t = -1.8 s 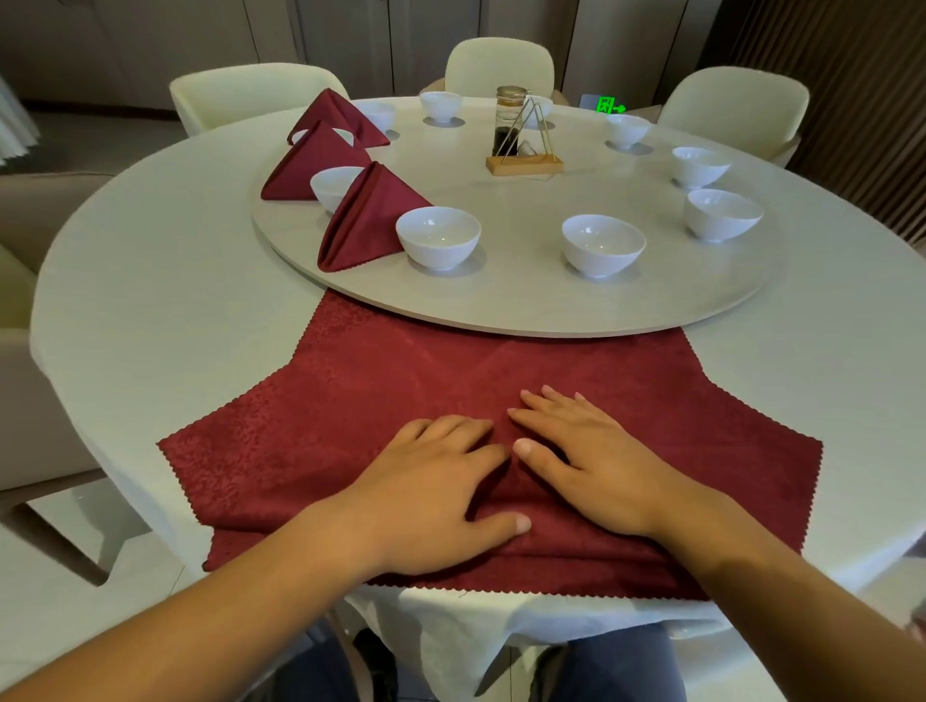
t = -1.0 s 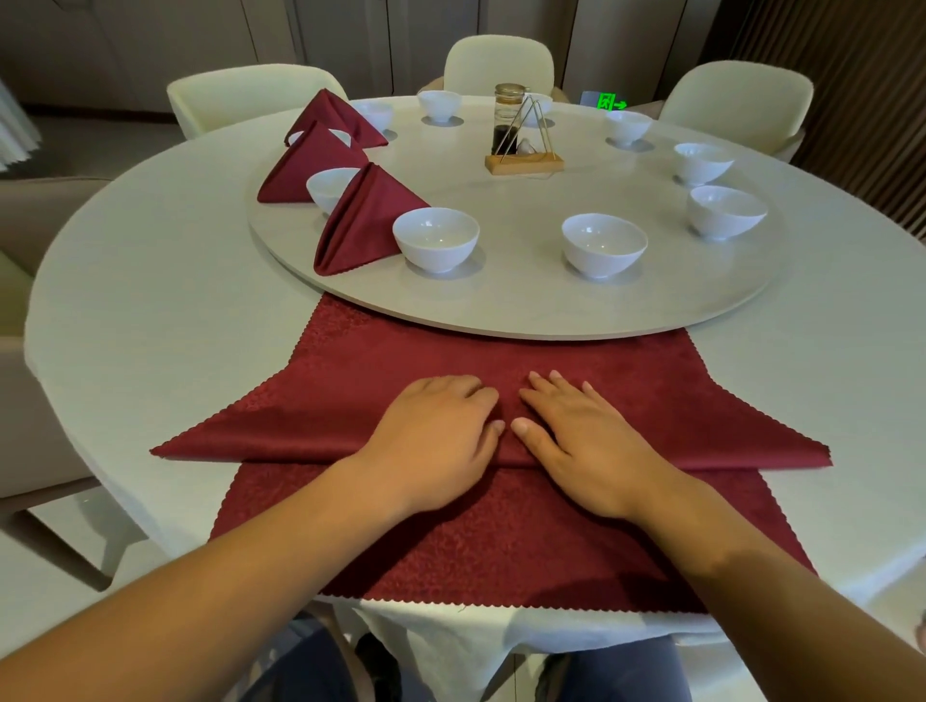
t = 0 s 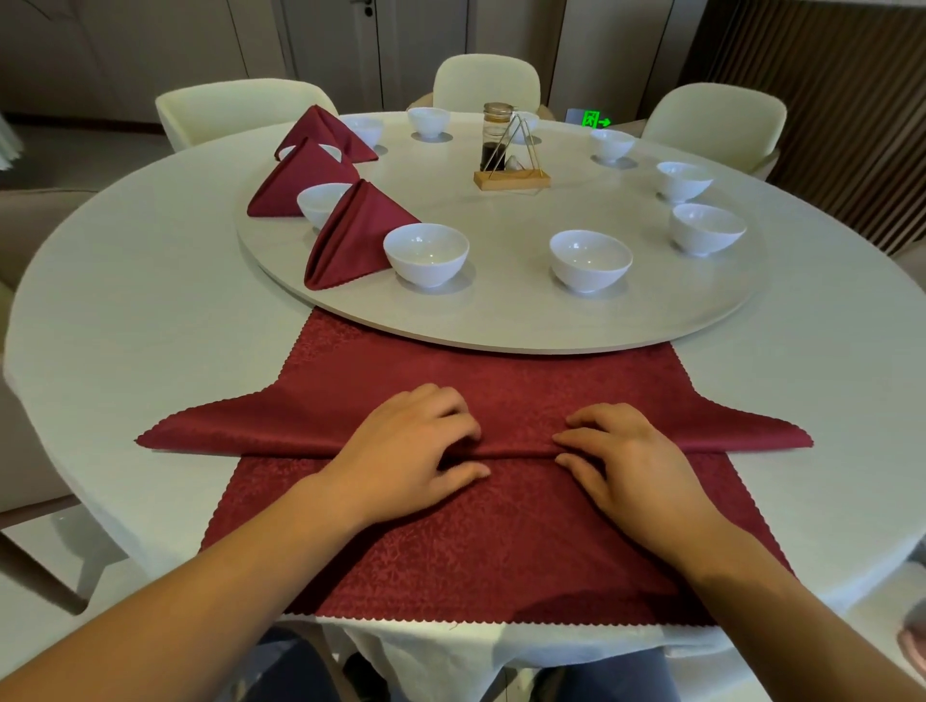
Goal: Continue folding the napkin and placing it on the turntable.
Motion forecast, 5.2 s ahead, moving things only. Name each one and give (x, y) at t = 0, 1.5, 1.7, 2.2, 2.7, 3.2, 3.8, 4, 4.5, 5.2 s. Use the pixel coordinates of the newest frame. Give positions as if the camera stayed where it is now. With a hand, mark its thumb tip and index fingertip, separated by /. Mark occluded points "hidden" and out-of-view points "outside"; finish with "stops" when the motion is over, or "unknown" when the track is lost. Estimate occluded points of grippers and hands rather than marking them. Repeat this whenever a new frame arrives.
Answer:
dark red cloth napkin: (499, 412) (497, 448) (501, 446) (508, 452) (510, 449) (521, 447) (489, 447) (487, 451) (438, 452) (395, 451)
left hand: (489, 461)/(473, 439) (491, 472)/(489, 407) (501, 456)/(514, 403) (530, 483)/(509, 410) (593, 471)/(583, 400) (617, 495)/(609, 421) (579, 481)/(575, 416) (462, 474)/(457, 409) (405, 468)/(409, 402) (276, 446)/(287, 396)
right hand: (563, 460)/(559, 442) (530, 480)/(537, 454) (515, 478)/(530, 454) (628, 477)/(655, 429) (672, 479)/(712, 435) (749, 485)/(757, 441) (618, 494)/(613, 493) (617, 496)/(612, 496) (444, 494)/(451, 426) (441, 496)/(447, 427)

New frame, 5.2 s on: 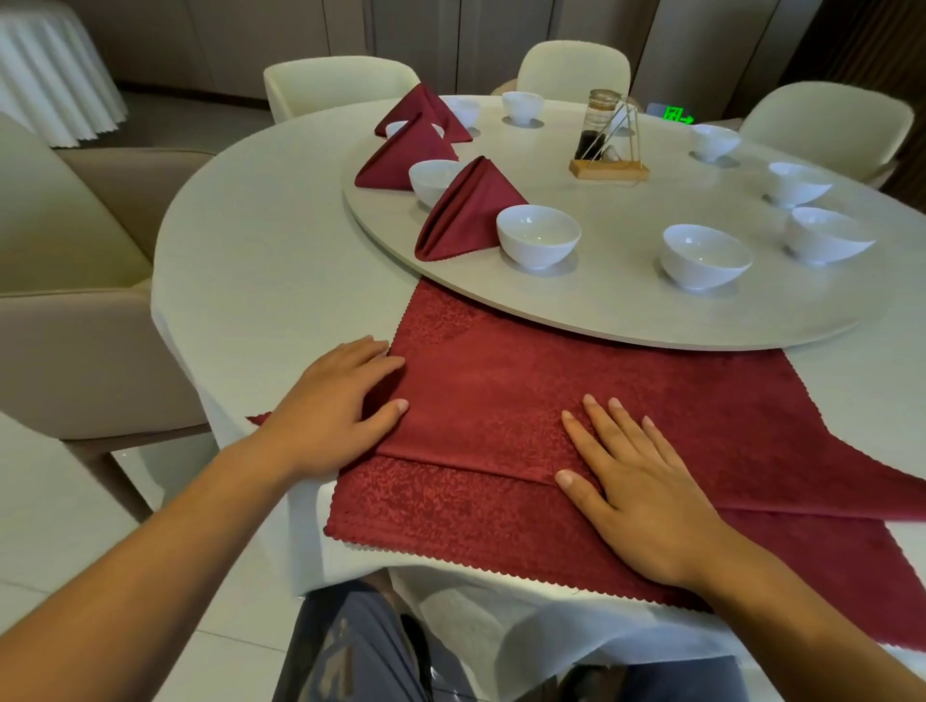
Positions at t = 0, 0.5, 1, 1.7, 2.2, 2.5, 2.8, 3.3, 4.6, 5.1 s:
dark red cloth napkin: (514, 420) (582, 430) (628, 434) (625, 436) (632, 481) (601, 469) (591, 464) (581, 461) (572, 460) (580, 453)
left hand: (405, 401)/(405, 357) (558, 470)/(560, 448) (658, 509)/(643, 476) (670, 515)/(665, 518) (629, 551)/(619, 578) (631, 558)/(621, 536) (625, 549)/(609, 537) (613, 546)/(618, 500) (616, 566)/(640, 507) (616, 566)/(627, 479)
right hand: (570, 467)/(563, 404) (616, 494)/(608, 459) (714, 491)/(701, 494) (848, 546)/(852, 547) (886, 423)/(889, 414) (733, 384)/(746, 380) (708, 385)/(703, 373) (668, 373)/(698, 375) (667, 351)/(689, 374) (628, 543)/(627, 500)

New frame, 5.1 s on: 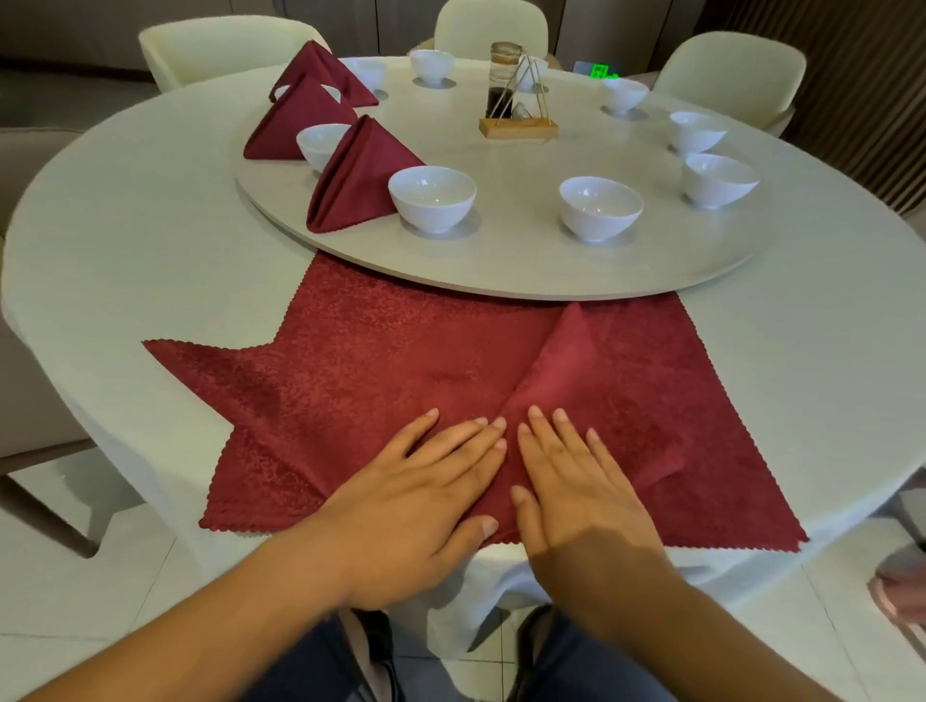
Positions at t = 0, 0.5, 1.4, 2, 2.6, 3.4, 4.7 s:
dark red cloth napkin: (470, 412) (470, 416) (467, 417) (461, 419) (458, 429) (514, 429) (576, 410)
left hand: (498, 516)/(512, 432) (500, 517)/(510, 435) (498, 518)/(509, 434) (500, 518)/(511, 432) (469, 585)/(481, 525) (539, 539)/(557, 521) (502, 419)/(491, 404)
right hand: (519, 493)/(526, 453) (647, 435)/(654, 386) (557, 345)/(564, 311) (636, 462)/(625, 398) (541, 512)/(524, 496) (642, 496)/(614, 487) (670, 491)/(691, 524)

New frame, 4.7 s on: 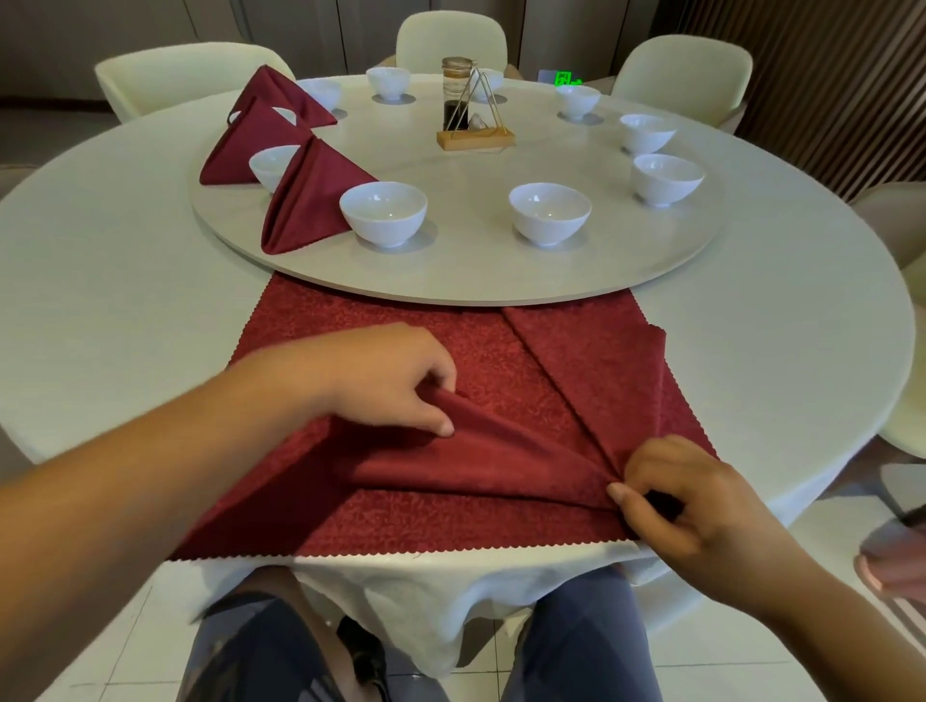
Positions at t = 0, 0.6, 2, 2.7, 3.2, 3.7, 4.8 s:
dark red cloth napkin: (521, 412) (538, 411) (496, 411) (437, 401) (430, 402) stops
left hand: (450, 426)/(439, 413) (460, 339)/(457, 329) (412, 445)/(415, 437) (349, 458)/(363, 408) (474, 472)/(447, 399) (362, 469)/(357, 397) (369, 476)/(366, 408)
right hand: (613, 486)/(635, 516) (624, 481)/(643, 473) (586, 476)/(563, 472) (529, 463)/(506, 454) (531, 461)/(514, 455) (537, 481)/(509, 452) (543, 484)/(503, 456)

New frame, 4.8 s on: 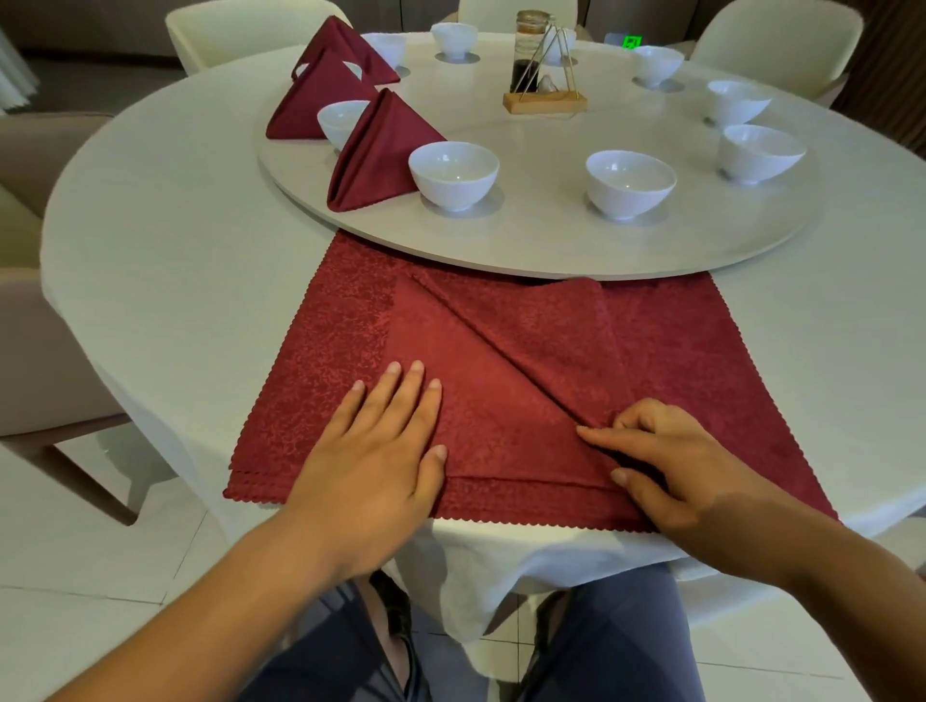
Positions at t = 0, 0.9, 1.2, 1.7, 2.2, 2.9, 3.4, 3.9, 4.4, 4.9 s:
dark red cloth napkin: (503, 379) (496, 370) (491, 369) (497, 363) (517, 367) (563, 417) (548, 448) (539, 387) (536, 376) (544, 370)
left hand: (438, 441)/(434, 372) (486, 345)/(476, 297) (435, 309)/(439, 271) (551, 469)/(559, 440) (557, 454)/(551, 456) (562, 413)/(586, 434) (490, 402)/(502, 376) (444, 321)/(470, 317) (478, 338)/(472, 333) (491, 435)/(501, 409)
right hand: (612, 468)/(571, 434) (552, 475)/(547, 412) (552, 475)/(545, 412) (567, 462)/(555, 389) (629, 500)/(617, 475) (643, 480)/(631, 410) (620, 400)/(628, 433) (615, 326)/(602, 314) (610, 326)/(614, 316) (588, 451)/(581, 441)

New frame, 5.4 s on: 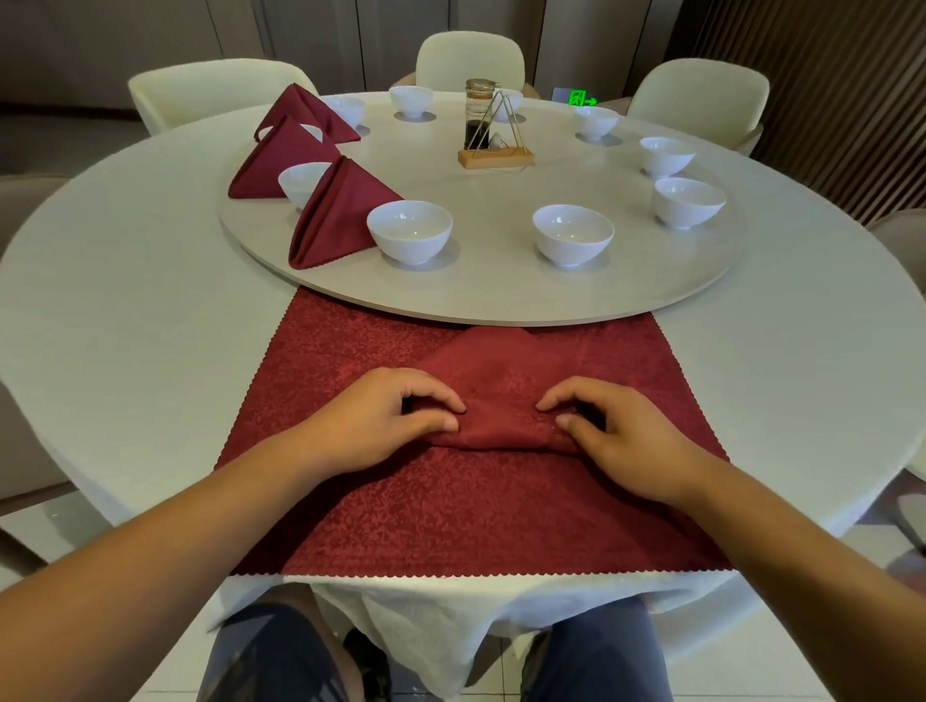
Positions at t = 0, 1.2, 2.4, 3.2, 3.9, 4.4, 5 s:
dark red cloth napkin: (499, 398) (497, 403) (497, 471) (499, 477) (496, 481) stops
left hand: (453, 429)/(467, 414) (461, 404)/(448, 405) (481, 432)/(444, 417) (504, 496)/(520, 452) (494, 506)/(505, 469) (494, 506)/(482, 489) (454, 584)/(448, 488)
right hand: (558, 422)/(538, 414) (532, 393)/(535, 408) (533, 429)/(516, 425) (530, 451)/(520, 422) (616, 570)/(613, 501) (521, 528)/(502, 513) (507, 547)/(491, 527)

